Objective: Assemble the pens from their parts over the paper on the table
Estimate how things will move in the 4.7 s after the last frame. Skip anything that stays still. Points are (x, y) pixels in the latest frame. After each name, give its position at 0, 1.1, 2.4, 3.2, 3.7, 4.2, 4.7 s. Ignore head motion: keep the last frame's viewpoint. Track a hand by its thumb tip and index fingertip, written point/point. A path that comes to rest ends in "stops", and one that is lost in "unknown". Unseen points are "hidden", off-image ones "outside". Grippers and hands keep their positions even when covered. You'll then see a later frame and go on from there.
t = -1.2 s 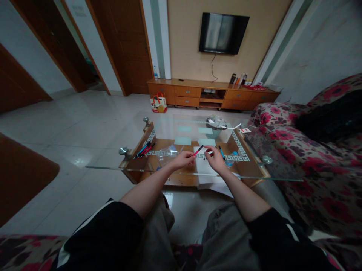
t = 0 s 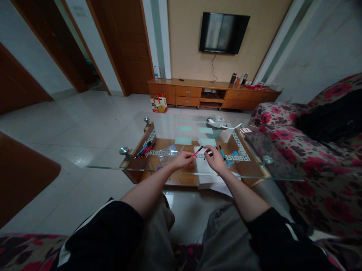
left hand: (197, 158)/(193, 163) (196, 158)/(192, 164) (196, 155)/(198, 159) (195, 154)/(197, 156) (195, 154)/(196, 156) (196, 156)/(196, 158) (193, 156)/(193, 158)
right hand: (206, 153)/(204, 148) (204, 155)/(203, 149) (205, 153)/(203, 146) (210, 154)/(207, 149) (206, 161)/(203, 157) (207, 159)/(205, 158) (208, 151)/(208, 149)

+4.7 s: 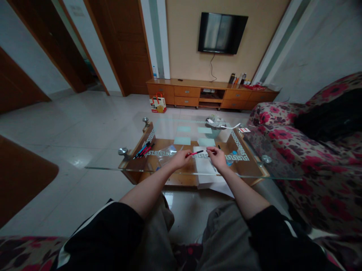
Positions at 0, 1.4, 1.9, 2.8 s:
right hand: (208, 150)/(207, 149) (204, 153)/(203, 153) (204, 153)/(203, 154) (201, 155)/(201, 162)

